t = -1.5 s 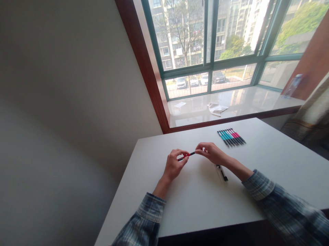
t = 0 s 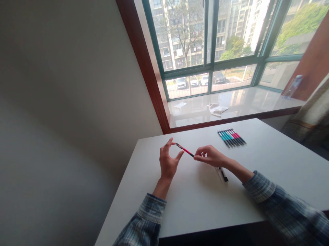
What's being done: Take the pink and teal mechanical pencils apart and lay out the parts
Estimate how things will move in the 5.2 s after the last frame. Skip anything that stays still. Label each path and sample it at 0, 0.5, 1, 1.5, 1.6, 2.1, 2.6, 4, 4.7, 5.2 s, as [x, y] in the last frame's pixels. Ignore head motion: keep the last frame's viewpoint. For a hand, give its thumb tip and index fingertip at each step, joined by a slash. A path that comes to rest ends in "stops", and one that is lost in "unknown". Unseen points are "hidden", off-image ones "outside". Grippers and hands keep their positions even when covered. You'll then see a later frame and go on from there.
pink mechanical pencil: [186, 150] [186, 148] [207, 133] [252, 126] [249, 126] [240, 134] stops
black pencil grip section: [218, 164] [218, 164] [218, 164] [218, 164] [218, 164] [218, 164] [218, 164] [218, 164] [219, 156] [211, 161]
left hand: [182, 151]/[173, 138] [182, 150]/[172, 138] [174, 149]/[173, 142] [174, 150]/[176, 146] [174, 150]/[176, 146] [175, 150]/[177, 147] [176, 151]/[178, 148] [177, 151]/[180, 149] [178, 151]/[181, 149] [208, 161]/[206, 156]
right hand: [195, 158]/[196, 160] [194, 155]/[195, 156] [216, 133]/[216, 133] [253, 130]/[259, 132] [252, 133]/[258, 133] [248, 139]/[248, 138] [247, 139]/[247, 139] [222, 167]/[211, 151] [220, 161]/[214, 152] [209, 164]/[204, 157]

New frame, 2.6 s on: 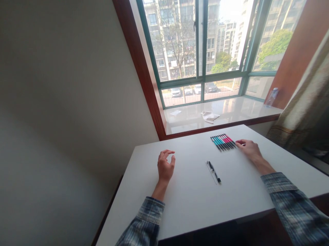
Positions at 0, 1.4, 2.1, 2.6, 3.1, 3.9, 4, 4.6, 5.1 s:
black pencil grip section: [211, 165] [211, 165] [211, 159] [201, 163] [193, 147] [192, 149] [193, 150] stops
small metal pencil tip: [207, 163] [207, 163] [207, 163] hidden hidden [201, 145] [200, 146] [198, 149] [199, 151]
left hand: [173, 156]/[175, 153] [174, 156]/[177, 154] [175, 156]/[177, 154] [202, 163]/[200, 159] [196, 149]/[194, 148] [192, 151]/[192, 150] [193, 151]/[193, 150] [195, 152]/[195, 152] [196, 153]/[196, 152]
right hand: [236, 143]/[236, 143] [216, 169]/[205, 155] [214, 164]/[208, 156] [203, 167]/[198, 160] [206, 160]/[206, 156] [201, 146]/[200, 144] [201, 146]/[199, 144] [200, 150]/[198, 148] [199, 149]/[199, 152]

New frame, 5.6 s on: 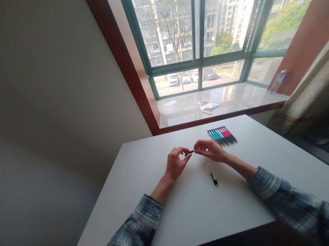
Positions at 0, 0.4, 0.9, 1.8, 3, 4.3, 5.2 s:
clear pencil barrel with black clip: [213, 178] [213, 178] [213, 178] [213, 178] [197, 160] [192, 157] [193, 162]
left hand: [191, 154]/[191, 153] [191, 154]/[191, 153] [192, 154]/[190, 151] [188, 150]/[187, 148] [196, 156]/[196, 153] [193, 154]/[192, 151] [196, 157]/[196, 155]
right hand: [195, 151]/[195, 151] [195, 153]/[196, 152] [195, 152]/[197, 154] [210, 167]/[208, 163] [201, 153]/[198, 152] [206, 166]/[206, 165] [200, 149]/[198, 143]

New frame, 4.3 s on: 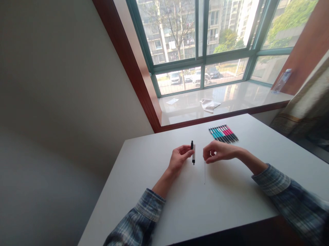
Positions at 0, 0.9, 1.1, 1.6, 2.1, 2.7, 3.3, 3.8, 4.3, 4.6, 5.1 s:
black pencil grip section: [192, 146] [197, 150] [196, 150] [191, 146] [187, 143] [187, 145] [191, 148] [189, 151] [186, 147] [181, 146] [186, 151]
clear pencil barrel with black clip: [194, 155] [195, 159] [194, 159] [193, 154] [189, 152] [189, 155] [191, 158] [190, 158] [188, 157] [184, 155] [188, 161]
thin inner lead tube: [205, 174] [205, 174] [205, 174] [205, 174] [205, 174] [205, 174] [205, 174] [205, 174] [206, 197] [198, 198] [202, 182]
left hand: [195, 151]/[195, 149] [198, 155]/[198, 153] [199, 155]/[199, 152] [194, 151]/[194, 147] [190, 149]/[189, 146] [190, 151]/[189, 147] [194, 154]/[194, 151] [193, 155]/[194, 151] [189, 153]/[191, 148] [185, 153]/[185, 147] [190, 157]/[191, 153]
right hand: [208, 164]/[208, 163] [203, 147]/[200, 141] [203, 149]/[200, 144] [205, 142]/[203, 139] [209, 135]/[202, 132] [206, 137]/[205, 140] [195, 147]/[195, 143] [195, 149]/[192, 147] [206, 171]/[211, 174] [208, 177]/[208, 181] [209, 158]/[206, 156]

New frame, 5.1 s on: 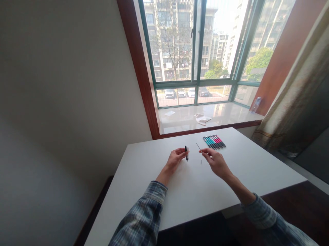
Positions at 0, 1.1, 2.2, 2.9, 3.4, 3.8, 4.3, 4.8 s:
black pencil grip section: [186, 149] [186, 149] [192, 153] [192, 152] [191, 153] [202, 140] [203, 144] [199, 143]
clear pencil barrel with black clip: [187, 155] [187, 157] [189, 162] [189, 161] [189, 161] [189, 159] [179, 151] [180, 152]
thin inner lead tube: [199, 148] [189, 144] [196, 149] [195, 150] [196, 148] [194, 147] [187, 147] [189, 148]
left hand: [189, 152]/[189, 151] [189, 154]/[189, 152] [194, 157]/[194, 157] [193, 156]/[194, 157] [194, 157]/[195, 156] [192, 155]/[192, 153] [182, 151]/[183, 150] [183, 152]/[184, 151]
right hand: [203, 153]/[200, 152] [201, 162]/[200, 164] [201, 142]/[201, 139] [197, 147]/[196, 142] [193, 152]/[192, 151] [205, 139]/[203, 137] [200, 144]/[202, 143] [202, 142]/[200, 140]

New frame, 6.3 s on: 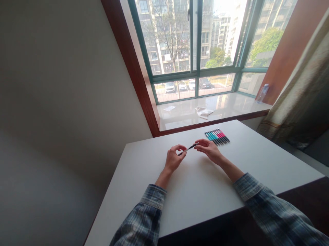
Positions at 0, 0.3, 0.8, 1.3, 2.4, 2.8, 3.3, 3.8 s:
right hand: [196, 147]/[196, 143] [196, 147]/[195, 144] [197, 143]/[199, 154] [195, 149]/[195, 150] [196, 147]/[196, 151] [195, 149]/[196, 151] [195, 151]/[195, 148] [195, 150]/[195, 152]

